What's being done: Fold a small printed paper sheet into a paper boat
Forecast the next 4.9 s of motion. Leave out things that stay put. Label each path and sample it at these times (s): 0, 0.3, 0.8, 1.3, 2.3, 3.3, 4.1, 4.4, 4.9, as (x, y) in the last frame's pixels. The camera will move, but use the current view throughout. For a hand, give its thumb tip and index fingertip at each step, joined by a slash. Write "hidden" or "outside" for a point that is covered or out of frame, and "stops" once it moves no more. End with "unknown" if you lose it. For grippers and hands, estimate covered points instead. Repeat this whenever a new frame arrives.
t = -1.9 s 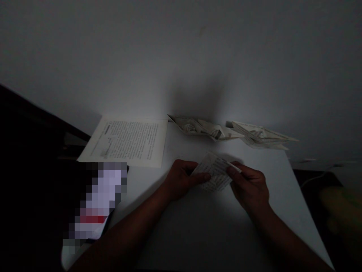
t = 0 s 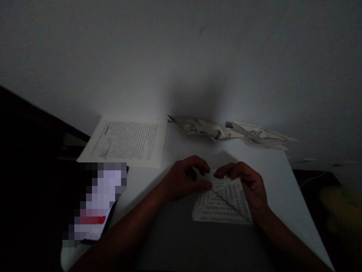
small folded printed paper sheet: (222, 200) (216, 185) (209, 168) (207, 164) (214, 161) (216, 157) (216, 166) (206, 177) (212, 175)
left hand: (213, 187)/(209, 175) (208, 184)/(207, 162) (200, 172)/(200, 164) (198, 168)/(197, 161) (196, 165)/(195, 161) (198, 162)/(197, 165) (202, 170)/(196, 166) (204, 166)/(203, 173) (204, 166)/(203, 172)
right hand: (236, 181)/(233, 181) (231, 172)/(230, 162) (237, 167)/(233, 158) (219, 178)/(224, 165) (236, 173)/(236, 168) (237, 169)/(236, 165) (233, 171)/(236, 176) (224, 179)/(227, 181) (222, 177)/(225, 164)

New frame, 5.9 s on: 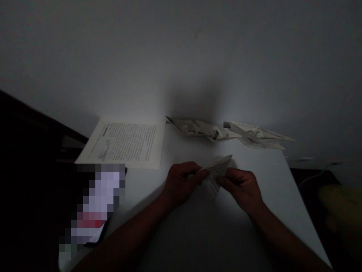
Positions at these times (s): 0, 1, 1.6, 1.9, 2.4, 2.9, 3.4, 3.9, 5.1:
small folded printed paper sheet: (215, 174) (205, 163) (216, 173) (219, 181) (221, 188) (220, 183) (217, 173) stops
left hand: (207, 171)/(203, 182) (196, 160)/(195, 174) (210, 173)/(205, 184) (213, 176)/(208, 186) (216, 182)/(207, 194) (213, 179)/(207, 189) (206, 167)/(202, 183) (199, 164)/(201, 180) (203, 166)/(203, 174)
right hand: (215, 180)/(215, 185) (207, 185)/(209, 196) (219, 177)/(230, 193) (221, 175)/(231, 191) (227, 172)/(232, 188) (237, 166)/(228, 178) (221, 170)/(224, 186) (224, 169)/(224, 183) (224, 175)/(223, 187)

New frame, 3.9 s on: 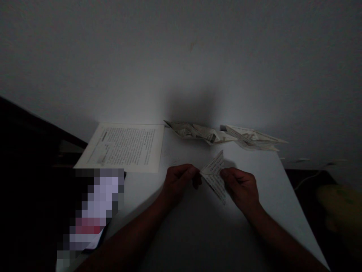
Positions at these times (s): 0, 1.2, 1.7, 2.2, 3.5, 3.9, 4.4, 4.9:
small folded printed paper sheet: (215, 175) (215, 175) (211, 182) (215, 172) (216, 180) (213, 180) (213, 182) (211, 184)
left hand: (196, 167)/(199, 183) (201, 169)/(202, 177) (204, 172)/(209, 174) (201, 168)/(201, 173) (215, 200)/(210, 165) (217, 201)/(207, 160) (216, 200)/(214, 171) (217, 203)/(212, 168)
right hand: (221, 172)/(222, 186) (221, 178)/(220, 190) (208, 195)/(208, 192) (222, 173)/(223, 171) (233, 188)/(210, 192) (229, 186)/(206, 194) (226, 194)/(206, 193) (224, 202)/(200, 195)

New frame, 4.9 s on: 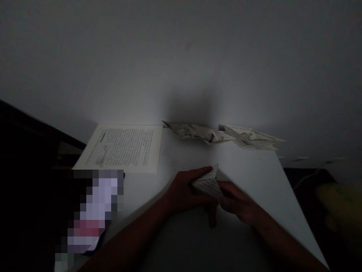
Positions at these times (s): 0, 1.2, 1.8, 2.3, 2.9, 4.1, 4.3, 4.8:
small folded printed paper sheet: (209, 184) (192, 170) (198, 176) (199, 178) (199, 179) (198, 179) (198, 177) (206, 173)
left hand: (215, 203)/(211, 168) (206, 182)/(198, 162) (209, 183)/(205, 180) (210, 185)/(206, 184) (211, 183)/(209, 184) (209, 183)/(205, 184) (210, 182)/(203, 184) (203, 176)/(197, 181)
right hand: (222, 202)/(199, 195) (215, 190)/(203, 176) (211, 181)/(209, 173) (212, 181)/(205, 177) (213, 179)/(206, 178) (211, 181)/(207, 183) (212, 180)/(210, 184) (222, 172)/(221, 181)

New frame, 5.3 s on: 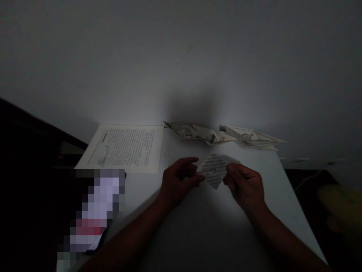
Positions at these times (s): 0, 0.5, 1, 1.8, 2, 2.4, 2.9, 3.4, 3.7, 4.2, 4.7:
small folded printed paper sheet: (213, 171) (213, 171) (198, 179) (208, 194) (209, 192) (210, 190) (211, 190) (211, 192) (214, 197) (219, 186) (218, 185)
left hand: (204, 177)/(200, 166) (203, 174)/(202, 172) (207, 184)/(204, 182) (199, 193)/(200, 192) (197, 187)/(195, 188) (202, 178)/(200, 181) (207, 175)/(205, 182) (206, 179)/(202, 188) (210, 182)/(206, 189) (208, 181)/(204, 188) (213, 192)/(205, 178)
right hand: (228, 169)/(225, 174) (227, 168)/(224, 174) (210, 185)/(206, 188) (214, 190)/(212, 196) (220, 186)/(220, 192) (220, 181)/(221, 188) (214, 180)/(215, 187) (214, 182)/(217, 189) (212, 181)/(214, 189) (221, 173)/(220, 175) (222, 171)/(221, 172)

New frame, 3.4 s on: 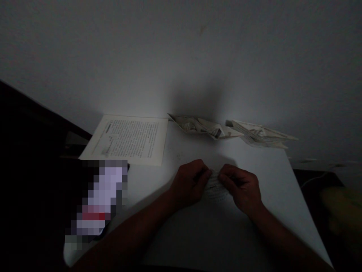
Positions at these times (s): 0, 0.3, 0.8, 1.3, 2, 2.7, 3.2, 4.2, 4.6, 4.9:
small folded printed paper sheet: (215, 186) (217, 191) (223, 181) (222, 179) (211, 166) (204, 172) (204, 176) (216, 187) (210, 181) (210, 182)
left hand: (210, 173)/(205, 181) (214, 176)/(210, 183) (212, 175)/(207, 182) (216, 186)/(209, 172) (209, 169)/(202, 184) (212, 175)/(208, 176) (206, 167)/(206, 171) (215, 179)/(213, 182) (206, 167)/(208, 168) (208, 167)/(209, 171)
right hand: (218, 176)/(221, 184) (216, 176)/(217, 183) (225, 167)/(224, 170) (227, 166)/(225, 167) (224, 167)/(220, 167) (216, 175)/(215, 178) (214, 175)/(215, 181) (214, 177)/(218, 186) (214, 174)/(208, 170) (213, 175)/(209, 174)

